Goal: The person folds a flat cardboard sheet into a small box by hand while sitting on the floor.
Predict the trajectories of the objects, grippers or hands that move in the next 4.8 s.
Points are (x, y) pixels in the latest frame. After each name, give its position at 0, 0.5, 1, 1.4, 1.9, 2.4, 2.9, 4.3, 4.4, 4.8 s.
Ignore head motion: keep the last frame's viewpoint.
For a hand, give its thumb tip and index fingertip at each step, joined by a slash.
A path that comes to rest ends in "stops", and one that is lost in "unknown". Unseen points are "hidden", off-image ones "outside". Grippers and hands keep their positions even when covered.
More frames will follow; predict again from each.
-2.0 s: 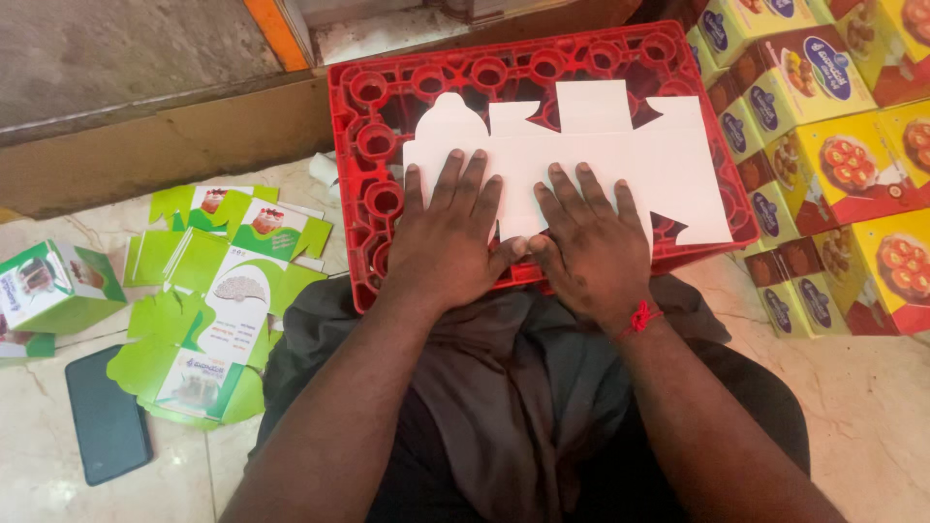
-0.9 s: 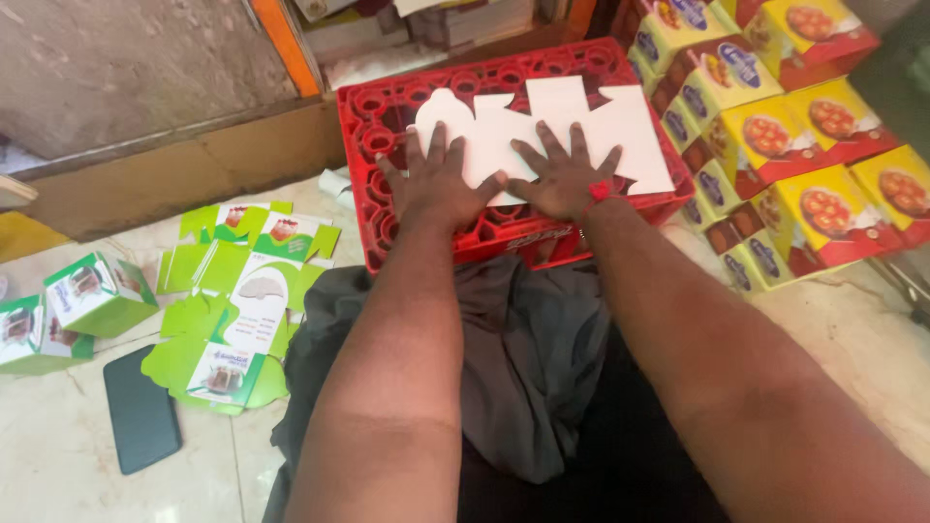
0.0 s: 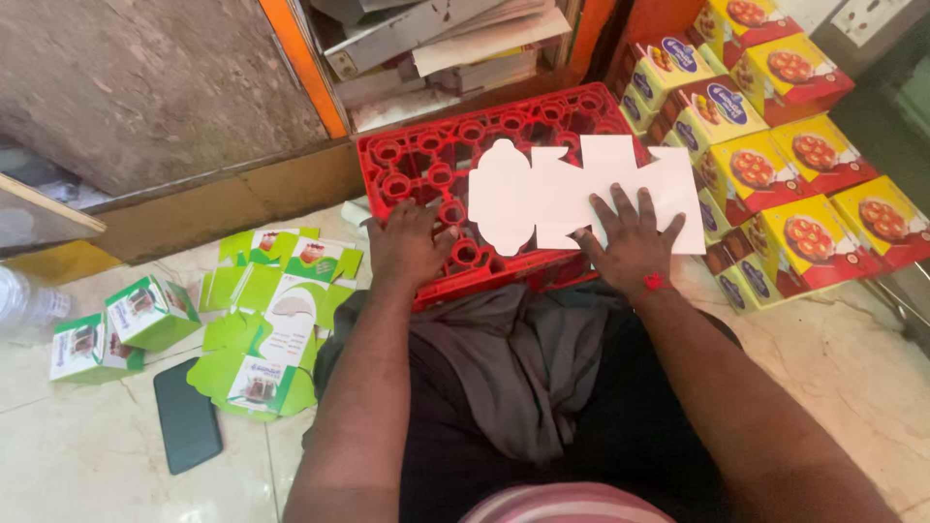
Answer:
green and white cardboard box blank: (586, 196) (576, 205) (574, 203) (559, 200) (552, 200) (556, 207) (558, 207) (545, 196) stops
left hand: (453, 233)/(433, 205) (449, 238)/(432, 207) (453, 237)/(441, 222) (495, 278)/(488, 236) (487, 233)/(471, 232) (473, 230)/(460, 205) (462, 239)/(428, 194) (511, 271)/(488, 229) (517, 277)/(486, 227) (509, 277)/(487, 228)
right hand: (577, 237)/(596, 200) (574, 242)/(592, 206) (573, 244)/(587, 205) (547, 239)/(547, 208) (511, 245)/(516, 214) (483, 295)/(484, 228) (498, 282)/(493, 227) (520, 230)/(523, 217) (516, 237)/(513, 217) (516, 279)/(517, 223)

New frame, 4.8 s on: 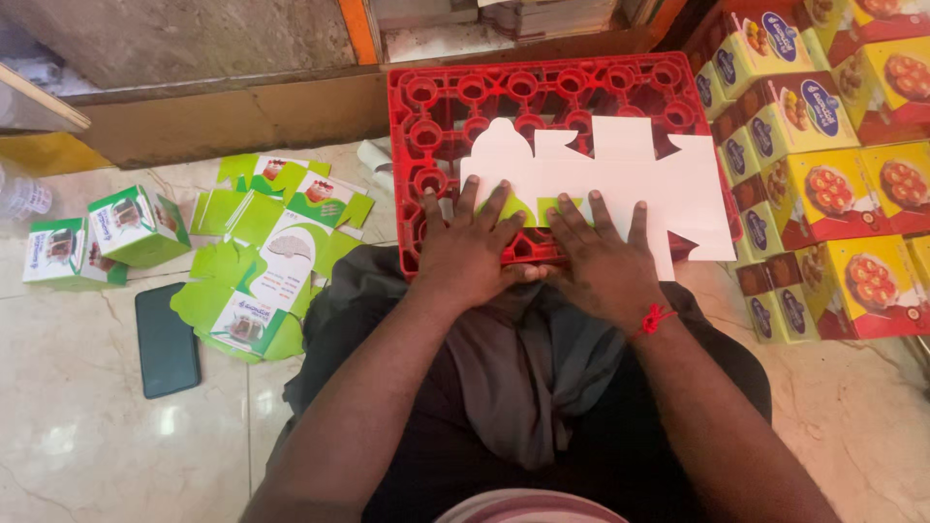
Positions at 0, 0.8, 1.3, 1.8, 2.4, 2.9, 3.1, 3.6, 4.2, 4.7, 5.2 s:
green and white cardboard box blank: (596, 192) (575, 187) (567, 184) (564, 182) (504, 184) (510, 180) (517, 179) (522, 179) (531, 178) stops
left hand: (534, 276)/(520, 214) (188, 381)/(119, 375) (167, 355)/(101, 347) (156, 370)/(76, 370) (149, 257)/(96, 244) (540, 268)/(515, 189) (535, 268)/(517, 213) (524, 269)/(503, 204) (527, 282)/(512, 204) stops
right hand: (540, 279)/(555, 214) (551, 256)/(567, 218) (553, 261)/(570, 230) (548, 259)/(564, 228) (493, 272)/(497, 218) (520, 266)/(512, 217) (516, 263)/(512, 214) (542, 272)/(540, 204) (568, 198)/(595, 173) (522, 254)/(536, 202) (570, 249)/(572, 207)

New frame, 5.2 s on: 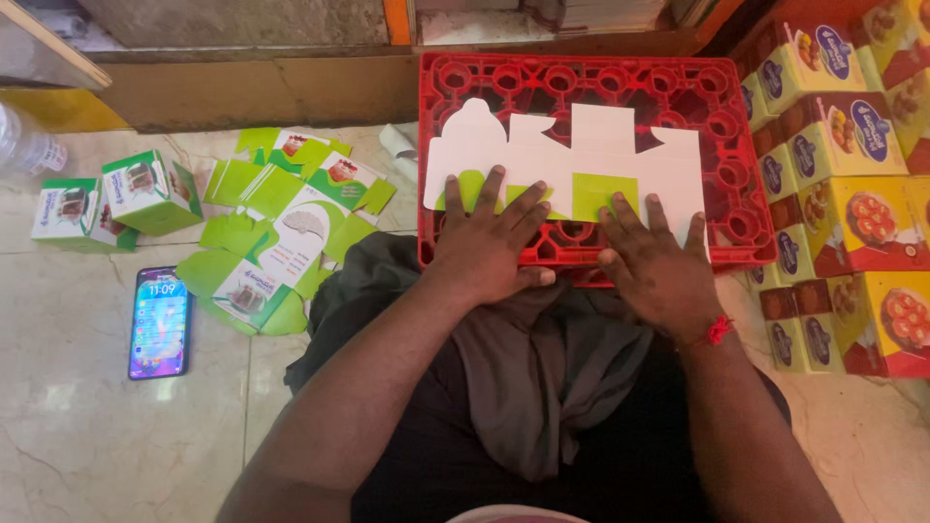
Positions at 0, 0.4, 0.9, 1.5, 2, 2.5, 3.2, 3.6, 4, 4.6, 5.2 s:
green and white cardboard box blank: (568, 179) (564, 178) (569, 179) (551, 173) (532, 174) (532, 172) (526, 172) (524, 171) (555, 176) (625, 162) (668, 214)
left hand: (552, 283)/(543, 203) (547, 291)/(541, 206) (572, 292)/(567, 215) (559, 252)/(537, 213) (576, 274)/(563, 225) (577, 269)/(560, 229) (570, 259)/(559, 227) (569, 259)/(558, 222) (566, 253)/(547, 227) (593, 305)/(596, 278) (571, 288)/(556, 263)
right hand: (601, 256)/(606, 213) (617, 251)/(631, 217) (583, 273)/(607, 214) (629, 273)/(647, 218) (631, 246)/(629, 229) (628, 219)/(635, 219) (590, 273)/(605, 217) (629, 261)/(641, 222) (609, 276)/(619, 259) (620, 250)/(636, 240) (635, 254)/(646, 232)

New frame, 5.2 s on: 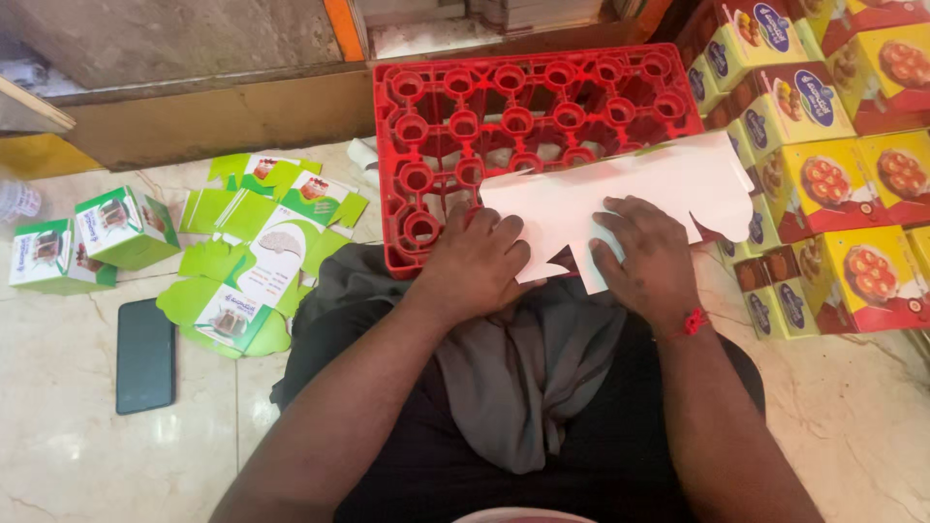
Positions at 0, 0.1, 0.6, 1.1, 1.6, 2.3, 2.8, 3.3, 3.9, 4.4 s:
green and white cardboard box blank: (618, 200) (617, 201) (605, 200) (607, 197) (605, 197) (602, 194) (599, 193) (591, 193) (587, 190) (536, 201)
left hand: (533, 281)/(515, 257) (530, 274)/(523, 264) (502, 227)/(504, 214) (540, 292)/(514, 216) (541, 289)/(533, 227) (522, 278)/(503, 229) (512, 269)/(498, 235) (517, 274)/(496, 231) (509, 268)/(498, 226) (531, 288)/(525, 233)
right hand: (593, 242)/(601, 219) (591, 242)/(600, 217) (570, 298)/(577, 231) (579, 287)/(577, 229) (591, 284)/(577, 229) (590, 222)/(628, 188) (582, 227)/(579, 212) (527, 268)/(529, 211) (562, 270)/(577, 214) (578, 254)/(577, 243)

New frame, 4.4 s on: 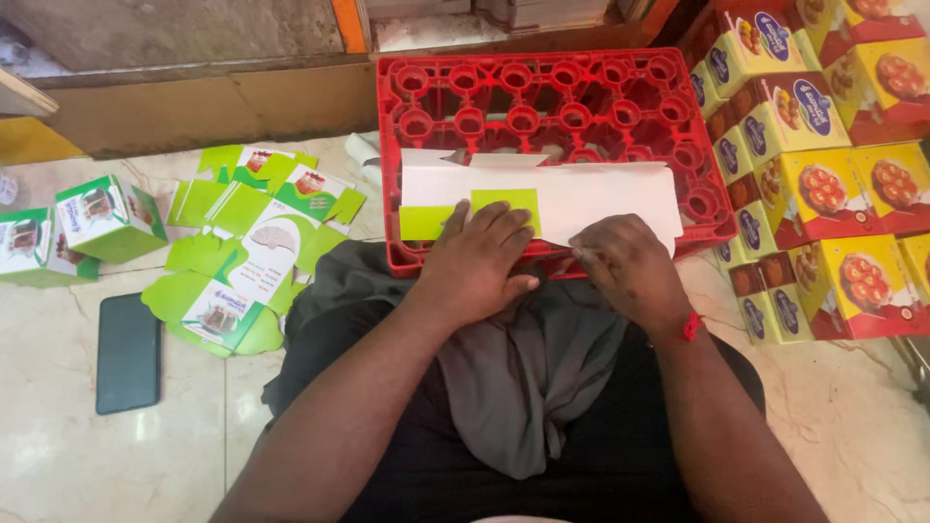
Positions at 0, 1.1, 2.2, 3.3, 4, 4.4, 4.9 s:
green and white cardboard box blank: (539, 199) (542, 193) (497, 193) (489, 182) (557, 158) (587, 144) (578, 128)
left hand: (532, 287)/(528, 231) (530, 295)/(529, 228) (545, 290)/(549, 230) (541, 284)/(547, 225) (548, 277)/(537, 212) (560, 275)/(571, 247) (552, 243)/(547, 242)
right hand: (580, 253)/(580, 243) (547, 288)/(560, 222) (580, 283)/(582, 230) (545, 284)/(558, 223) (586, 288)/(592, 256) (604, 264)/(604, 241) (605, 241)/(602, 229)

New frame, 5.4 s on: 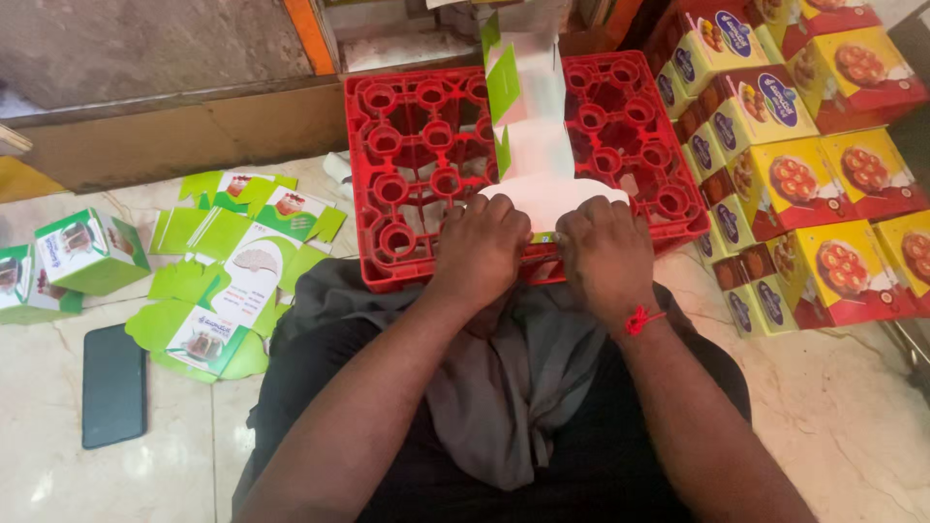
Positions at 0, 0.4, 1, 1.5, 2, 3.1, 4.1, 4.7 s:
green and white cardboard box blank: (535, 138) (534, 139) (525, 152) (564, 183) (687, 292) (924, 377) (629, 156) (609, 160)
left hand: (525, 238)/(520, 233) (524, 252)/(519, 248) (551, 267)/(533, 265) (520, 231)/(480, 190) (629, 299)/(668, 266) (659, 263)/(714, 242) (553, 209)/(561, 101) (536, 164)/(550, 142)
right hand: (563, 242)/(567, 231) (561, 251)/(556, 232) (587, 237)/(632, 212) (741, 183)/(737, 183) (823, 223)/(915, 207) outside (667, 163)/(698, 139) (639, 189)/(649, 146)

